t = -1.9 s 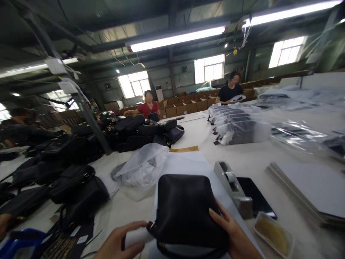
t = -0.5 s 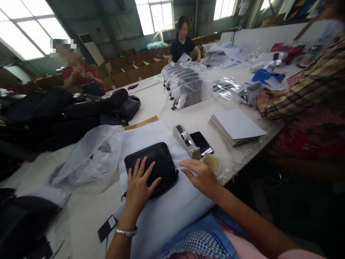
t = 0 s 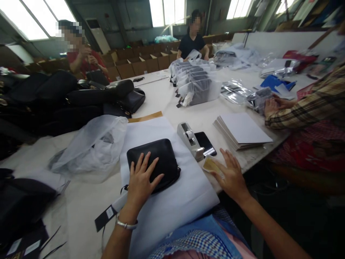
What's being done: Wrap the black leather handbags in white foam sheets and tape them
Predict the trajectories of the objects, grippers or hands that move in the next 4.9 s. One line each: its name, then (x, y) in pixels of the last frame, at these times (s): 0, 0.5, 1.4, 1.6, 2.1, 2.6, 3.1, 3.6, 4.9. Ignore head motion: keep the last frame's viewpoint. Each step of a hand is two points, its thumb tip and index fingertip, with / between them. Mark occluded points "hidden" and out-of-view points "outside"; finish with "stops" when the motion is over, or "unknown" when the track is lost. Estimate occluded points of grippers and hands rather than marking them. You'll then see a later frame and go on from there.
white foam sheet: (164, 192) (164, 192) (164, 192) (143, 138) (142, 147) (151, 160) (154, 162) (156, 165) (153, 163)
left hand: (160, 174)/(158, 158) (159, 174)/(157, 158) (158, 174)/(157, 158) (150, 172)/(152, 155) (130, 157)/(135, 158) (137, 184)/(142, 179) (156, 192)/(158, 176) (158, 193)/(159, 178) (139, 184)/(148, 179)
right hand: (210, 170)/(211, 162) (156, 127)/(155, 130) (147, 124)/(146, 123) (147, 126)/(144, 125) (164, 153)/(153, 152) (174, 165)/(165, 168) (184, 185)/(176, 185) (181, 213)/(181, 212) (171, 169)/(162, 171)

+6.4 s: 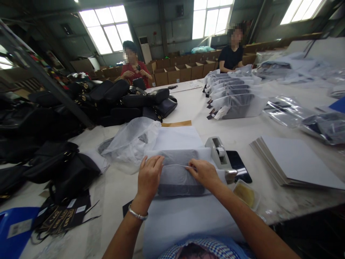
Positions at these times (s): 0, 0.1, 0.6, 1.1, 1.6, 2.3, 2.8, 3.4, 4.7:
strip of clear tape: hidden hidden hidden (228, 165) (236, 185) (213, 175) (190, 162) hidden hidden
strip of clear tape: hidden hidden hidden hidden hidden hidden hidden (228, 166) (213, 179)
left hand: (163, 166)/(167, 161) (170, 173)/(175, 166) (179, 182)/(185, 172) (179, 182)/(185, 172) (179, 182)/(184, 172) (178, 182)/(185, 172) (178, 182)/(185, 172) (178, 182)/(185, 172) (165, 172)/(170, 159)
right hand: (187, 167)/(191, 168) (187, 167)/(191, 168) (215, 158)/(213, 152) (230, 163)/(227, 165) (237, 181)/(233, 181) (214, 174)/(214, 174) (191, 163)/(194, 157) (230, 164)/(229, 166) (215, 179)/(212, 180)

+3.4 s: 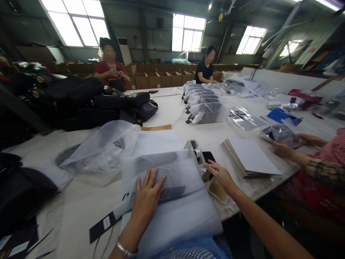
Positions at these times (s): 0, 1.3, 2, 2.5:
strip of clear tape: (204, 166) (191, 179) (146, 174) (150, 171)
left hand: (158, 187)/(165, 176) (144, 179)/(150, 164) (141, 179)/(141, 162) (142, 176)/(142, 162)
right hand: (206, 164)/(205, 166) (193, 179)/(190, 180) (148, 176)/(150, 167) (162, 157)/(163, 154)

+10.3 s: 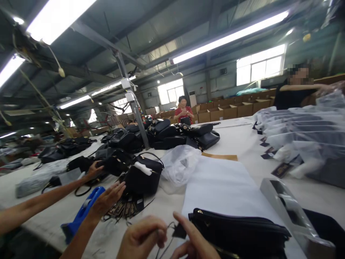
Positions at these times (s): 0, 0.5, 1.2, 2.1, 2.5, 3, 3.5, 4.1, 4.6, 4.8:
black leather handbag: (240, 236) (240, 236) (240, 236) (230, 233) (226, 235) (230, 239) (227, 239) (232, 242) stops
black hang tag with string: (180, 231) outside outside outside outside hidden hidden hidden outside outside
left hand: (164, 226)/(166, 232) outside (199, 254)/(201, 257) (202, 228)/(196, 216) (195, 227)/(191, 221) (202, 237)/(199, 229) (200, 239)/(200, 232) (192, 234)/(196, 236) (176, 240)/(179, 240) (179, 240)/(182, 240)

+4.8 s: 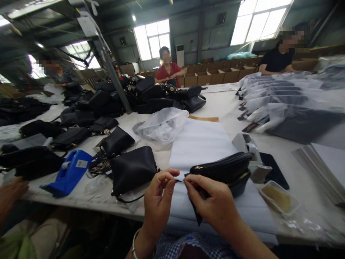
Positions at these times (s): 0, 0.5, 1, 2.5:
black hang tag with string: (197, 210) (198, 211) (200, 211) (222, 196)
left hand: (172, 181)/(174, 180) (185, 183)/(182, 176) (177, 182)/(180, 181) (174, 191)/(168, 166)
right hand: (188, 184)/(183, 181) (189, 185)/(183, 180) (191, 183)/(186, 179) (227, 203)/(226, 199)

